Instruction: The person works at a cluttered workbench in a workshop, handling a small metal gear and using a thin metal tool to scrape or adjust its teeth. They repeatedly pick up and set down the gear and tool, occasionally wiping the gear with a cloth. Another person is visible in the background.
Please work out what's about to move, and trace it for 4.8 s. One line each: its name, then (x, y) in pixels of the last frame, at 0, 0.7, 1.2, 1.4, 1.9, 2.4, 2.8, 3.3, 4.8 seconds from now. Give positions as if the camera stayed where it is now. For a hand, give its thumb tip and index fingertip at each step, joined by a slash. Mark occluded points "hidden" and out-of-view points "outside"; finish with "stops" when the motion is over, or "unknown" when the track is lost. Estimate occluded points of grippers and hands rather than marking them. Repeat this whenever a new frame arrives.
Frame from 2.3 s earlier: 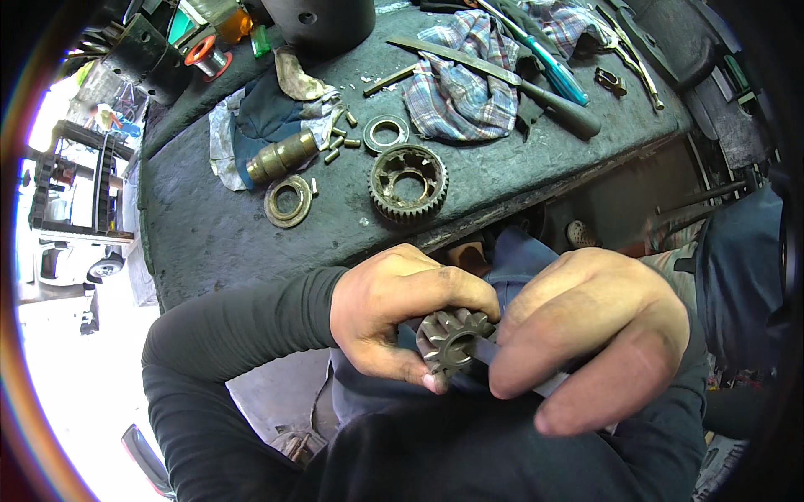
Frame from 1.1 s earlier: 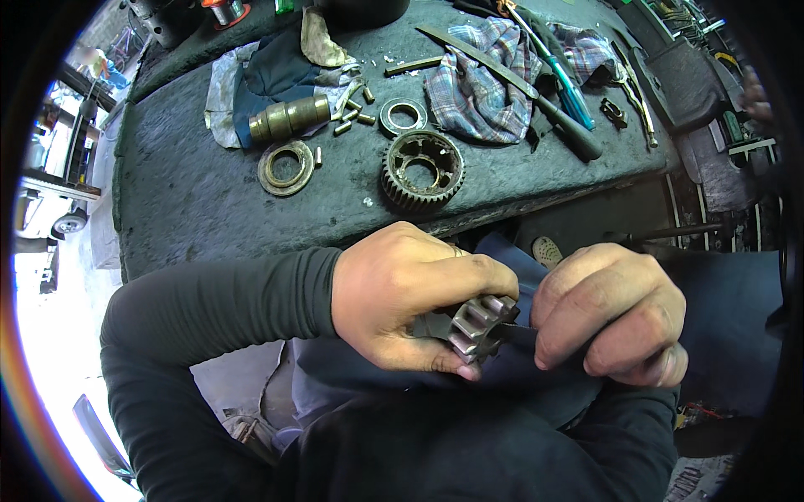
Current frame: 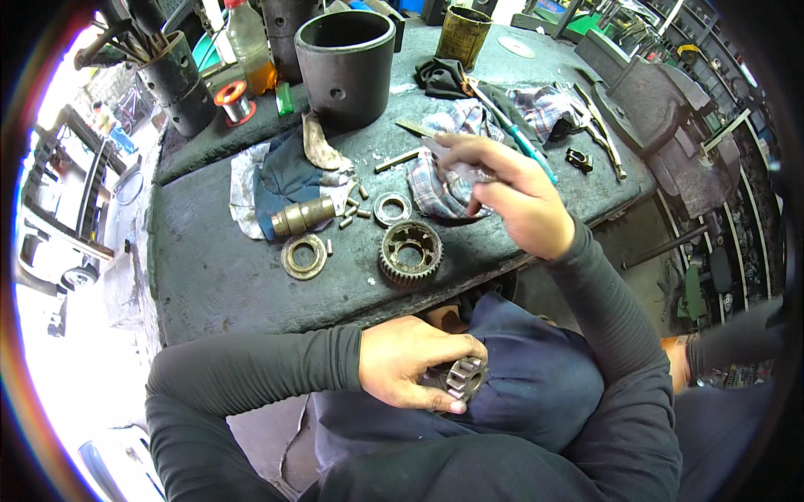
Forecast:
small metal pinion gear: (462, 376) (443, 350) (427, 414) (434, 426) (458, 454) (447, 457) (439, 464) (440, 464) (431, 481)
flat steel blade: (450, 158) (422, 173) (422, 173) (422, 173) (422, 173) (422, 173) hidden hidden hidden
thin metal wire pick: hidden (549, 193) (532, 379) (527, 431) (493, 455) (492, 455) (485, 469) (470, 462) (477, 470)
left hand: (447, 414)/(481, 362) (452, 395)/(463, 317) (458, 426)/(446, 376) (462, 427)/(444, 392) (482, 447)/(472, 419) (469, 461)/(459, 430) (470, 473)/(462, 437) (472, 493)/(467, 453) outside/(463, 464)
right hand: (486, 184)/(455, 164) (548, 165)/(542, 179) (562, 398)/(572, 368) (546, 438)/(559, 407) (533, 451)/(522, 448) (525, 462)/(512, 460) (519, 471)/(506, 459) (517, 459)/(502, 459) (508, 464)/(507, 462)

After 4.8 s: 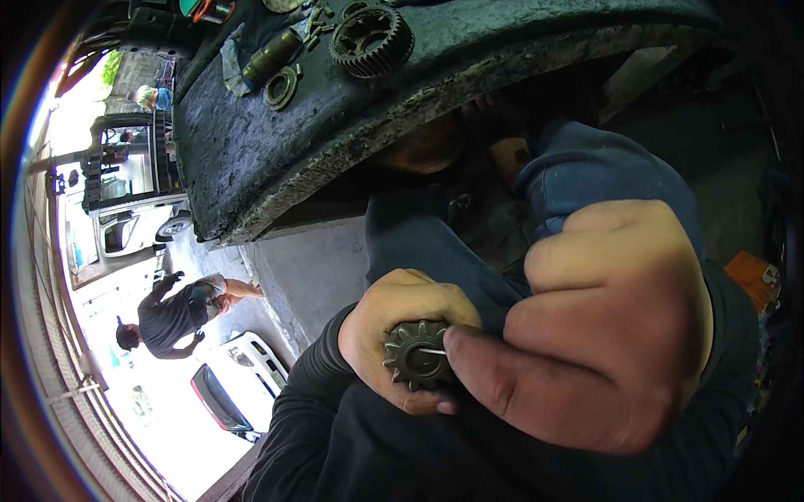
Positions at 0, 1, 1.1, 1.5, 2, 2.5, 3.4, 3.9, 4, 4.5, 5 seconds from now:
small metal pinion gear: (418, 354) (417, 352) (419, 353) (419, 351) (416, 338) (413, 336) (416, 338) stops
thin metal wire pick: (437, 351) (441, 353) (443, 359) (446, 362) (441, 335) (442, 338) (443, 354) (443, 350) stops
left hand: (448, 405)/(466, 340) (450, 401)/(468, 335) (449, 402)/(469, 336) (446, 400)/(466, 336) (446, 393)/(463, 323) (445, 389)/(462, 320) (445, 389)/(462, 321) (445, 391)/(463, 326) (446, 391)/(464, 327) (445, 394)/(465, 329) (447, 397)/(467, 333)
right hand: (504, 358)/(485, 352) (506, 348)/(498, 353) (506, 348)/(498, 352) (496, 341)/(489, 346) (500, 342)/(511, 346) (500, 344)/(531, 345) (504, 344)/(522, 347) (498, 350)/(501, 350) (497, 349)/(498, 349) (491, 350)/(488, 351) (493, 349)/(509, 355)

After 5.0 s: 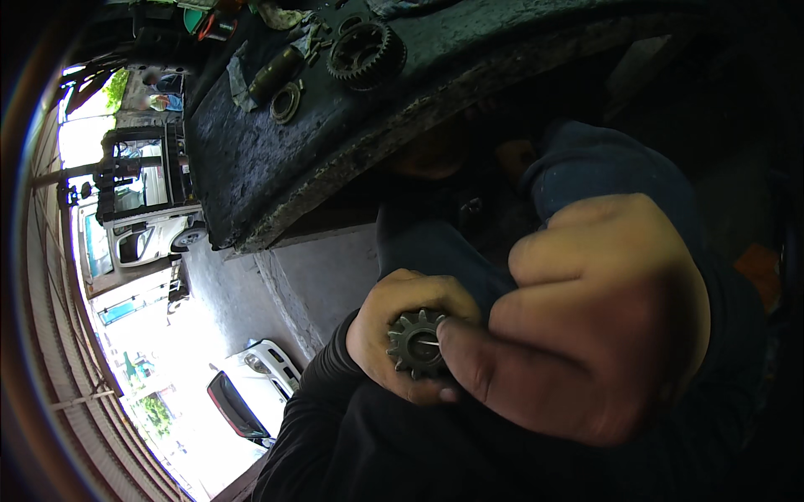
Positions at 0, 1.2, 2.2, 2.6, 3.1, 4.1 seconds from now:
small metal pinion gear: (418, 344) (420, 351) (425, 352) (430, 347) (500, 309) (429, 303)
thin metal wire pick: (432, 344) (437, 360) (445, 362) (453, 357) (539, 316) (467, 319)
left hand: (450, 396)/(468, 333) (447, 400)/(466, 337) (451, 399)/(471, 333) (458, 397)/(477, 333) (526, 382)/(526, 318) (451, 370)/(443, 264)
right hand: (485, 345)/(499, 351) (489, 347)/(496, 352) (490, 347)/(509, 355) (504, 341)/(518, 350) (604, 307)/(564, 302) (549, 385)/(502, 307)

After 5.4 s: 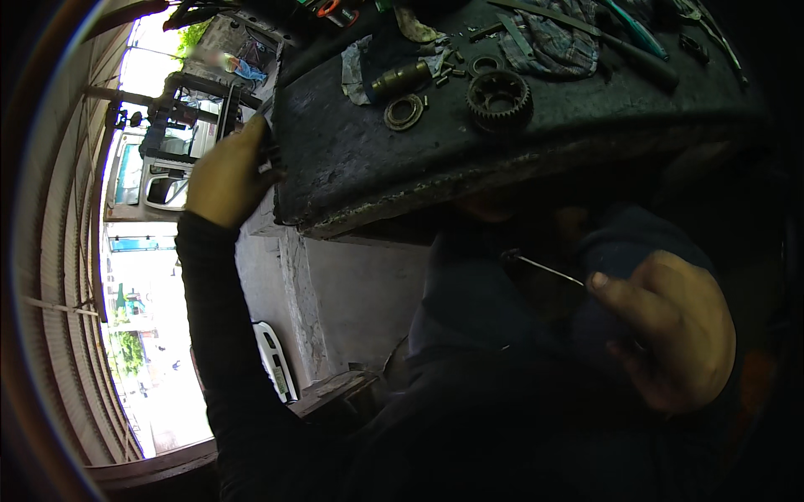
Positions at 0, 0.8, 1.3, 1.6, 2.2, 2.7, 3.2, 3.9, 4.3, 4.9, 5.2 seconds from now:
small metal pinion gear: (269, 153) (274, 163) (324, 237) (444, 330) (463, 344) (462, 344) (459, 353) (460, 358) (452, 360) (464, 362) (475, 364)
thin metal wire pick: (559, 274) (552, 285) (530, 330) (508, 374) (490, 358) (501, 352) (500, 372) (496, 374) (493, 356) (501, 379) (510, 382)
left hand: (272, 174)/(267, 136) (280, 170)/(276, 148) (331, 280)/(304, 216) (426, 376)/(413, 295) (432, 393)/(450, 304) (427, 395)/(456, 307) (412, 384)/(466, 316) (400, 383)/(476, 324) (399, 371)/(468, 318) (409, 372)/(482, 320) (414, 370)/(489, 320)
right hand: (606, 333)/(594, 277) (606, 320)/(586, 285) (593, 364)/(571, 315) (549, 387)/(552, 379) (542, 405)/(526, 388) (538, 388)/(531, 369) (533, 380)/(530, 373) (541, 394)/(534, 380) (536, 389)/(527, 373) (545, 388)/(534, 379) (545, 387)/(538, 377)

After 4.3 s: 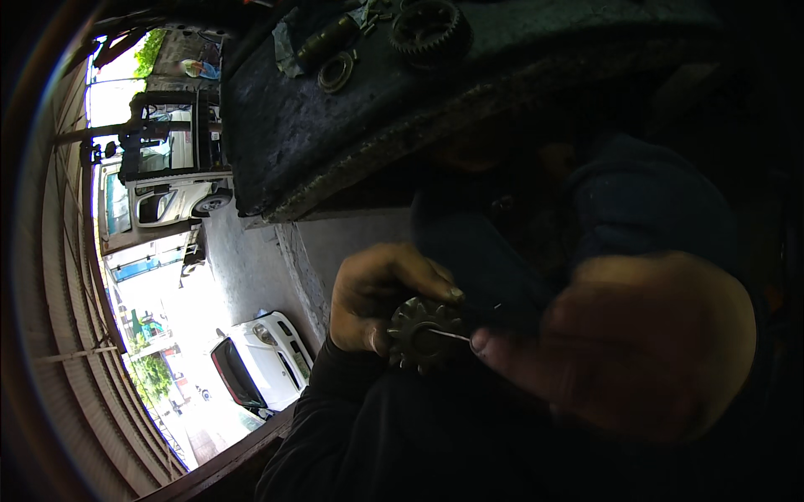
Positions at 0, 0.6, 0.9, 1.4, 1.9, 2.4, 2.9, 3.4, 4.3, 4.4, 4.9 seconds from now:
small metal pinion gear: (423, 335) (432, 340) (442, 343) (438, 346) (436, 341) (425, 339) (436, 343) (441, 353) (495, 323) (486, 323) (457, 341)
thin metal wire pick: (456, 336) (469, 363) (480, 369) (470, 365) (480, 367) (460, 357) (468, 353) (469, 362) (520, 337) (517, 336) (490, 360)
left hand: (361, 353)/(440, 283) (365, 356)/(453, 286) (365, 356)/(459, 286) (364, 376)/(460, 296) (366, 355)/(453, 291) (357, 367)/(452, 294) (356, 372)/(456, 298) (359, 357)/(462, 316) (460, 340)/(506, 279) (449, 368)/(505, 273) (501, 378)/(504, 315)
right hand: (516, 375)/(501, 357) (528, 373)/(512, 363) (527, 372)/(516, 361) (525, 365)/(512, 357) (531, 368)/(517, 363) (521, 377)/(507, 359) (525, 373)/(512, 363) (532, 386)/(515, 373) (549, 324)/(558, 343) (549, 323)/(558, 343) (535, 344)/(529, 362)

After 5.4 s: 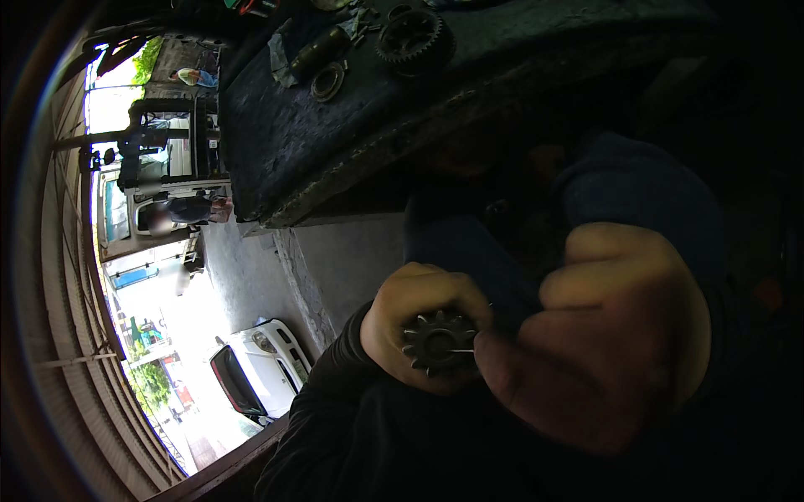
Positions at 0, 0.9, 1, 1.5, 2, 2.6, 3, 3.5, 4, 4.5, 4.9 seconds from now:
thin metal wire pick: (466, 350) (466, 334) (468, 350) (464, 335) (467, 347) (474, 347) (470, 352) (468, 336) (468, 359) (469, 344) (469, 352)
left hand: (485, 360)/(480, 327) (485, 368)/(487, 334) (486, 369)/(486, 333) (483, 369)/(485, 330) (481, 373)/(485, 334) stops
right hand: (496, 320)/(499, 342) (494, 325)/(485, 345) (485, 327)/(481, 348) (502, 333)/(485, 348) (510, 339)/(486, 353) (501, 319)/(481, 342) (512, 333)/(496, 349) (519, 342)/(510, 351) (529, 344)/(516, 346) (538, 352)/(518, 345) (536, 346)/(518, 345)

